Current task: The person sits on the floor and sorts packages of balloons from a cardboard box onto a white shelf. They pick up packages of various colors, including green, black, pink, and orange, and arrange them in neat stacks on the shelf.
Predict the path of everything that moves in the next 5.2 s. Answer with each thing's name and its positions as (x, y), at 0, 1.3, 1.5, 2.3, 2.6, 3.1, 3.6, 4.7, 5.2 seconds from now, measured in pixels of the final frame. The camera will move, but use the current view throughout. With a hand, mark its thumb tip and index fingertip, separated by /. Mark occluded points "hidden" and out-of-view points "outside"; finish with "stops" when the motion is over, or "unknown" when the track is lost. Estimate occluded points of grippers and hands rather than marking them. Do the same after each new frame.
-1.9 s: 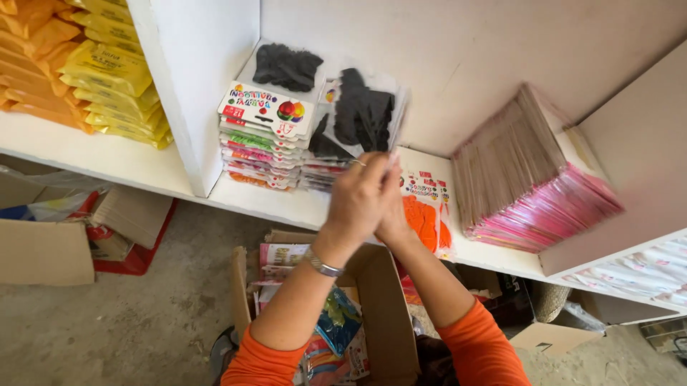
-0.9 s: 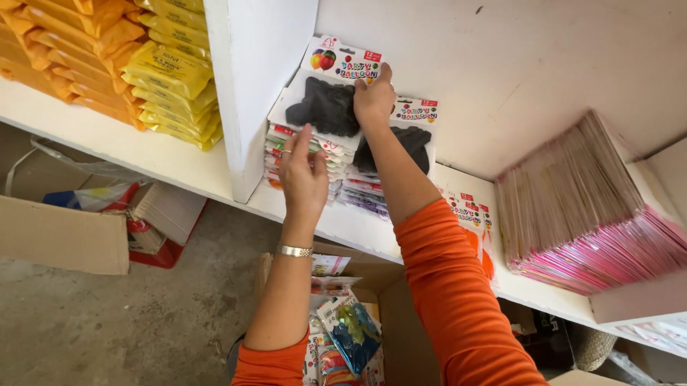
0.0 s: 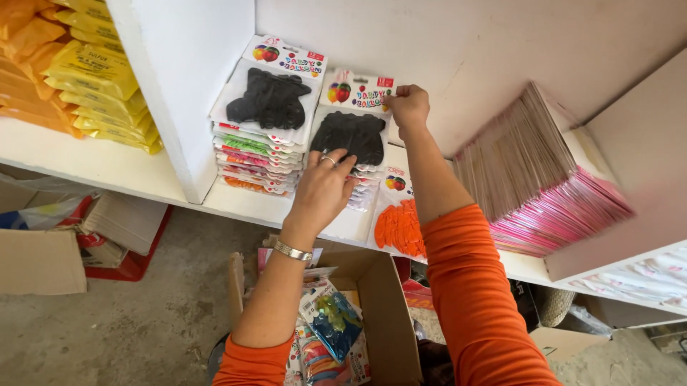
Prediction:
black balloon packet: (352, 120) (276, 95) (261, 72) (265, 92) (265, 92) (265, 92) (265, 92) hidden hidden
black balloon packet: hidden hidden (352, 127) (352, 127) (352, 127) (408, 143) (324, 179) (246, 95) (244, 107)
left hand: (355, 180)/(352, 158) (286, 142)/(248, 115) (291, 148)/(245, 116) (301, 155)/(299, 132) (338, 172)/(341, 154) (349, 159)/(345, 131) (300, 160)/(301, 138) (270, 165)/(257, 125) (341, 185)/(336, 157)
right hand: (385, 98)/(396, 93) (367, 98)/(385, 79) (336, 72)/(348, 46) (368, 78)/(377, 71) (383, 124)/(394, 130) (429, 106)/(435, 107) (441, 127)/(383, 130) (311, 81)/(325, 72) (377, 143)/(385, 151)

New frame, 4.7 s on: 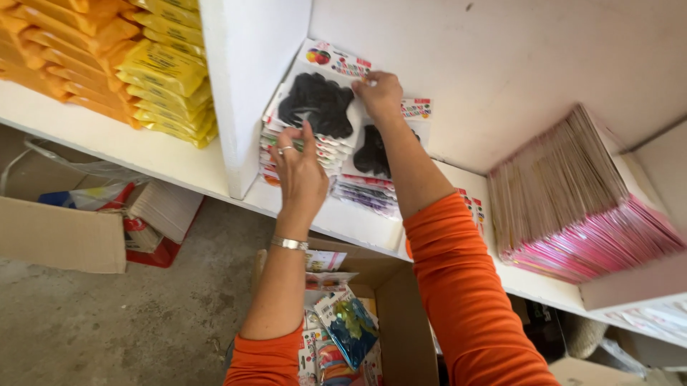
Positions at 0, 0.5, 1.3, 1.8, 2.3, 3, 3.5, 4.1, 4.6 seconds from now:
black balloon packet: (322, 94) (349, 108) (349, 108) (349, 108) hidden hidden hidden hidden hidden
black balloon packet: (384, 142) (396, 143) (421, 141) (402, 97) (330, 81) (323, 90) stops
black balloon packet: hidden hidden hidden (393, 140) (393, 140) (393, 140) (396, 144) (393, 126) (390, 158)
black balloon packet: hidden hidden hidden hidden hidden hidden (407, 180) (389, 156) (386, 158)
left hand: (313, 163)/(306, 123) (381, 188)/(380, 160) (428, 181)/(425, 179) (343, 146)/(303, 111) (327, 144)/(294, 106) (338, 166)/(342, 140) (387, 182)/(387, 173) (367, 142)/(368, 132) (392, 167)/(389, 167)
right hand: (356, 84)/(370, 75) (419, 149)/(425, 158) (394, 207)/(427, 180) (444, 91)/(443, 91) (372, 69)/(374, 54) (422, 120)/(434, 125) (429, 158)/(424, 163) (400, 164)/(404, 148) (387, 220)/(424, 199)

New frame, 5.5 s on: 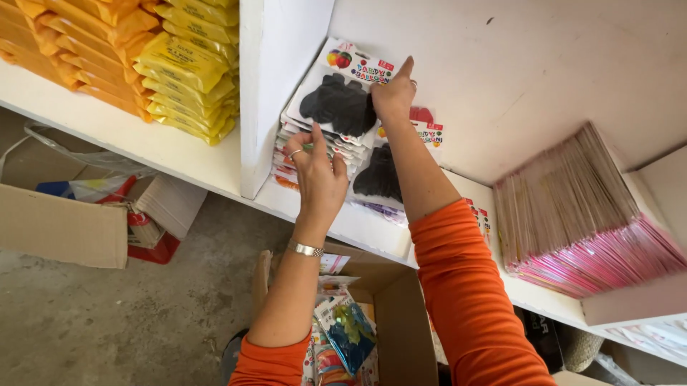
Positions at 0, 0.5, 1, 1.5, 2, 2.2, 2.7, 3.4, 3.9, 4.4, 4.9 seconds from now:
black balloon packet: (389, 166) (389, 166) (401, 155) (489, 159) (362, 72) (345, 88) (329, 86) (336, 86) (340, 104) stops
left hand: (336, 154)/(314, 122) (331, 157)/(322, 123) (393, 195)/(396, 183) (412, 177)/(383, 137) (340, 147)/(308, 110) (332, 151)/(321, 123) (304, 139)/(269, 159) (352, 151)/(315, 120) (344, 162)/(313, 136) (384, 267)/(384, 239) (422, 247)/(419, 224)
right hand: (378, 86)/(411, 61) (412, 95)/(423, 94) (412, 223)/(411, 217) (501, 194)/(504, 187) (401, 56)/(424, 42) (378, 75)/(406, 59) (365, 67)/(396, 70) (367, 72)/(388, 81) (596, 271)/(612, 251) (473, 262)/(483, 259) (470, 260)/(481, 245)

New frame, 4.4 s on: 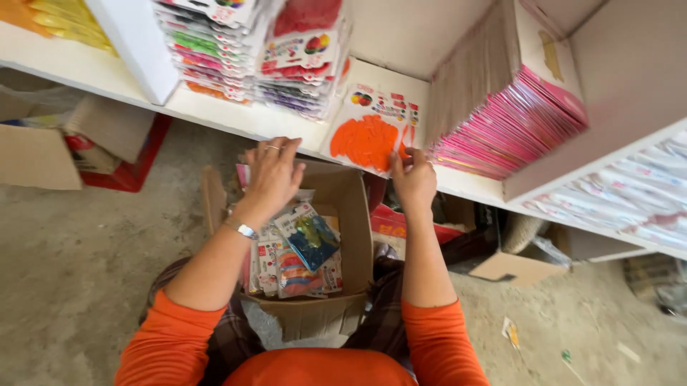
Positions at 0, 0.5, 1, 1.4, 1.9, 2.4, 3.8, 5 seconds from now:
red balloon packet: (304, 32) (304, 32) (312, 40) (305, 39) (334, 76) (333, 88) outside outside
left hand: (302, 166)/(297, 139) (331, 141)/(323, 117) (340, 82)/(323, 73) (324, 78)/(314, 68) (371, 108)/(370, 98) (362, 137)/(368, 96) outside (320, 81)/(318, 75)
right hand: (395, 155)/(407, 151) (379, 148)/(389, 131) (371, 150)/(372, 137) (370, 151)/(369, 140) (351, 156)/(358, 138) (372, 137)/(369, 133) (289, 25)/(292, 10) (380, 38)/(380, 28)

